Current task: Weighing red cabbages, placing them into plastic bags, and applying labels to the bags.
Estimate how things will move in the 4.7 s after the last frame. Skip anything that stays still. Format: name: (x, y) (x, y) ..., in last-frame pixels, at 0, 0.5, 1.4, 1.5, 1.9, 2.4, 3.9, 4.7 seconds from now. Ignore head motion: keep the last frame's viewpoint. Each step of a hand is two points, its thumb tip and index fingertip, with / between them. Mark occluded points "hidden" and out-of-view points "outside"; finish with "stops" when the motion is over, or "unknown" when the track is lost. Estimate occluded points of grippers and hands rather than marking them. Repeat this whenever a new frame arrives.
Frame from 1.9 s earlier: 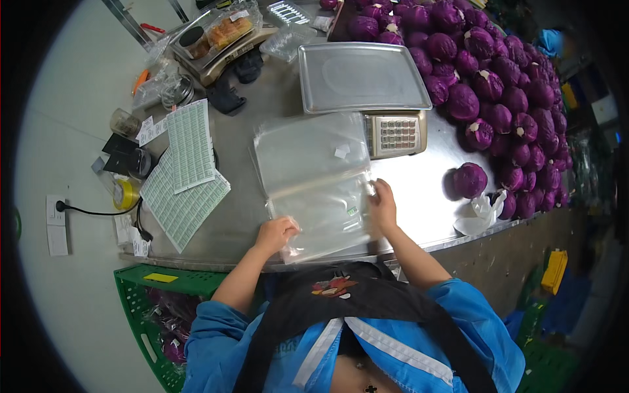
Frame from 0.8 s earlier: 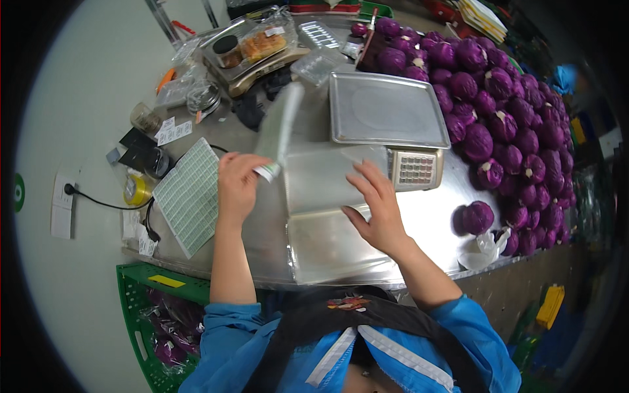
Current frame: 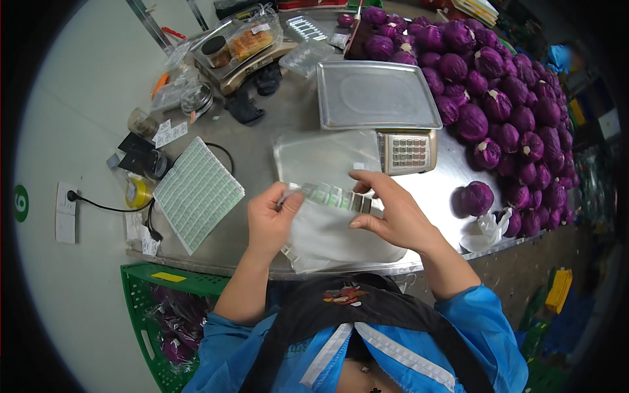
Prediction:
green and white label sheet: (336, 226) (351, 239) (220, 141) (199, 150) (195, 171) stops
bunch of small green labels: hidden (343, 204) (375, 196) (379, 226) (398, 212) (392, 204) (366, 219) hidden
left hand: (298, 189)/(295, 198) (325, 199)/(318, 199) (170, 200)/(166, 193) (212, 197)/(213, 182) (296, 234)/(295, 230) (296, 225)/(296, 228) (302, 232)/(302, 231) (309, 242)/(308, 241)
right hand: (351, 213)/(356, 172) (336, 204)/(344, 195) (376, 203)/(384, 189) (374, 212)/(376, 215) (393, 203)/(400, 203) (382, 199)/(394, 195) (362, 228)/(365, 210) (386, 197)/(396, 195)

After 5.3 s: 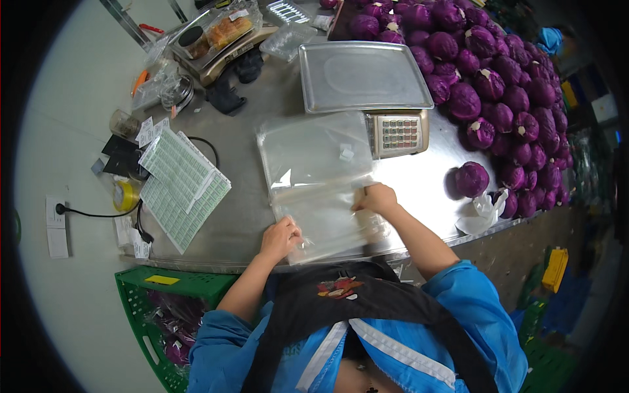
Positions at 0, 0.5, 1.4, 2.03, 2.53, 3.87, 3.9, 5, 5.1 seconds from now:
green and white label sheet: (178, 168) (178, 168) (180, 166) (219, 152) (290, 163) (309, 243) (310, 246) (294, 237) (293, 236)
left hand: (297, 235)/(296, 233) (301, 235)/(297, 237) (211, 181)/(200, 187) (212, 239)/(209, 236) (224, 232)/(218, 211) (224, 221)/(223, 222) (228, 220)/(227, 219) (204, 206)/(206, 205) (207, 205)/(206, 202)
right hand: (356, 208)/(367, 193) (360, 208)/(359, 198) (328, 197)/(327, 182) (502, 357)/outside (383, 160)/(392, 123) (384, 211)/(383, 189) (382, 213)/(380, 179) (375, 215)/(381, 176) (378, 212)/(386, 175)

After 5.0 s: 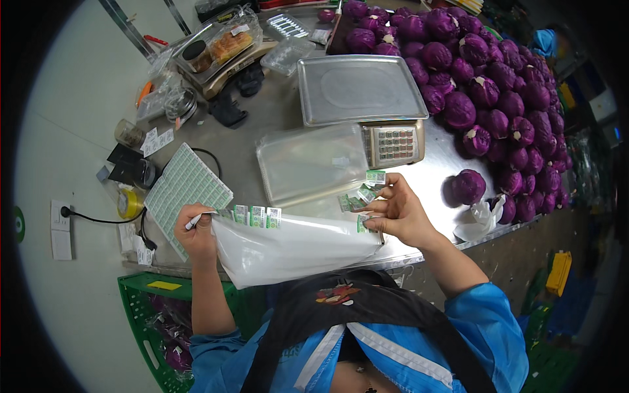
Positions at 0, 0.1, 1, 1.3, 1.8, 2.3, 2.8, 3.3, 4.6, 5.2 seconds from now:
green and white label sheet: (293, 244) (293, 243) (199, 158) (199, 158) (199, 158) (199, 158) (199, 158) (199, 158) (200, 153) (276, 148)
bunch of small green labels: (362, 194) (366, 194) (382, 213) (365, 208) (364, 198) hidden hidden hidden hidden hidden
left hand: (207, 212)/(209, 211) (210, 212)/(209, 209) (268, 212)/(263, 209) (296, 243)/(294, 241) (294, 242)/(292, 242) (287, 235)/(286, 235) (281, 233)/(281, 233) (273, 222)/(273, 222) (236, 193)/(219, 179) (243, 182)/(254, 168)
right hand: (369, 222)/(374, 185) (371, 219)/(379, 183) (374, 203)/(380, 201) (359, 208)/(374, 197) (360, 205)/(370, 192) (363, 197)/(373, 190) (372, 195)/(380, 189) (370, 198)/(376, 193) (375, 205)/(385, 190) (326, 175)/(326, 139)

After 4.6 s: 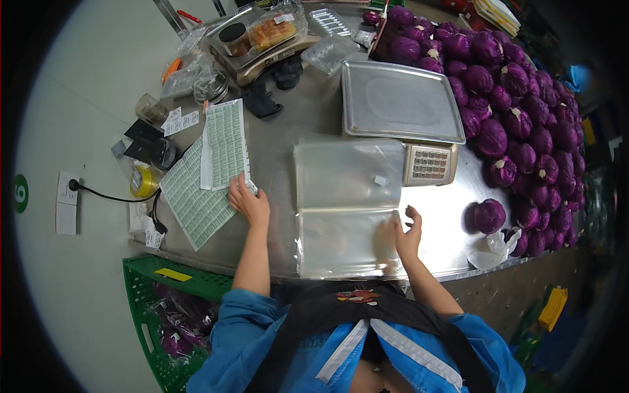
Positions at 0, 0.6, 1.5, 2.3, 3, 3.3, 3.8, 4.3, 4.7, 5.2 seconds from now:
green and white label sheet: (225, 144) (322, 160) (359, 253) (362, 258) (264, 160) (217, 151) stops
bunch of small green labels: hidden hidden (359, 227) (378, 211) (391, 204) (378, 247) (376, 247) (370, 231) (373, 230) hidden
left hand: (258, 190)/(241, 173) (280, 191)/(294, 178) (333, 221)/(326, 224) (322, 227)/(318, 220) (204, 191)/(204, 187) (303, 244)/(304, 234) (295, 224)/(292, 222) (313, 252)/(311, 248) (299, 234)/(297, 228) (315, 249)/(315, 245)
right hand: (398, 220)/(410, 207) (370, 196)/(383, 163) (372, 243)/(379, 195) (380, 211)/(384, 207) (389, 224)/(400, 200) (373, 234)/(377, 237) (368, 236)/(375, 232) (365, 241)/(372, 225) (366, 238)/(375, 226) (396, 210)/(401, 209)

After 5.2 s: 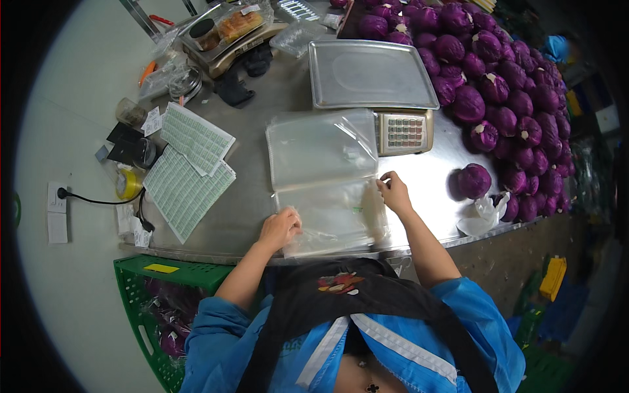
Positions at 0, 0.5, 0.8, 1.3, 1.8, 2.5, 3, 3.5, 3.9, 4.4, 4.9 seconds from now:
green and white label sheet: (197, 138) (197, 138) (197, 138) (197, 138) (197, 138) (278, 140) (311, 158) (323, 177) (328, 218) (325, 223) (318, 217)
bunch of small green labels: hidden hidden hidden hidden hidden hidden hidden hidden hidden (353, 198) (390, 179)
left hand: (299, 228)/(298, 224) (299, 233)/(297, 230) (270, 198)/(267, 198) (254, 186)/(256, 185) (238, 155)/(235, 155) (234, 196)/(239, 189) (253, 211)/(247, 180) (240, 194)/(228, 188) (224, 205)/(218, 206) (246, 179)/(240, 180) (233, 174)/(228, 177)
right hand: (377, 182)/(383, 181) (350, 207)/(362, 197) (376, 186)/(384, 180) (391, 186)/(395, 180) (493, 370)/outside (391, 109)/(398, 86) (389, 161)/(384, 139) (399, 183)/(403, 176) (412, 185)/(407, 206) (358, 196)/(356, 180) (383, 167)/(389, 161)

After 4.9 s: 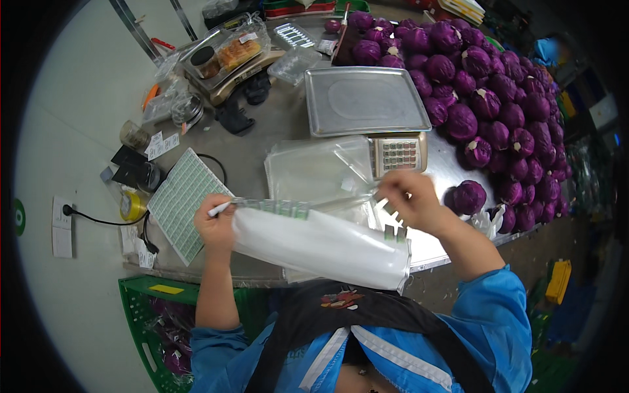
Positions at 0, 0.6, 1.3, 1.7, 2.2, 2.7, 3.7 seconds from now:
green and white label sheet: (319, 241) (256, 201) (199, 179) stops
bunch of small green labels: (383, 204) (397, 186) (390, 225) (377, 217) (372, 210) hidden hidden
left hand: (239, 201)/(234, 204) (168, 197)/(163, 194) (293, 239)/(291, 240) (298, 251)/(295, 245) (291, 247)/(294, 243) (295, 244)/(294, 242) (298, 256)/(296, 247)
right hand: (377, 193)/(382, 188) (398, 210)/(410, 174) (380, 215)/(388, 216) (371, 217)/(382, 210) (364, 214)/(378, 206) (371, 203)/(384, 205) (368, 218)/(372, 216)

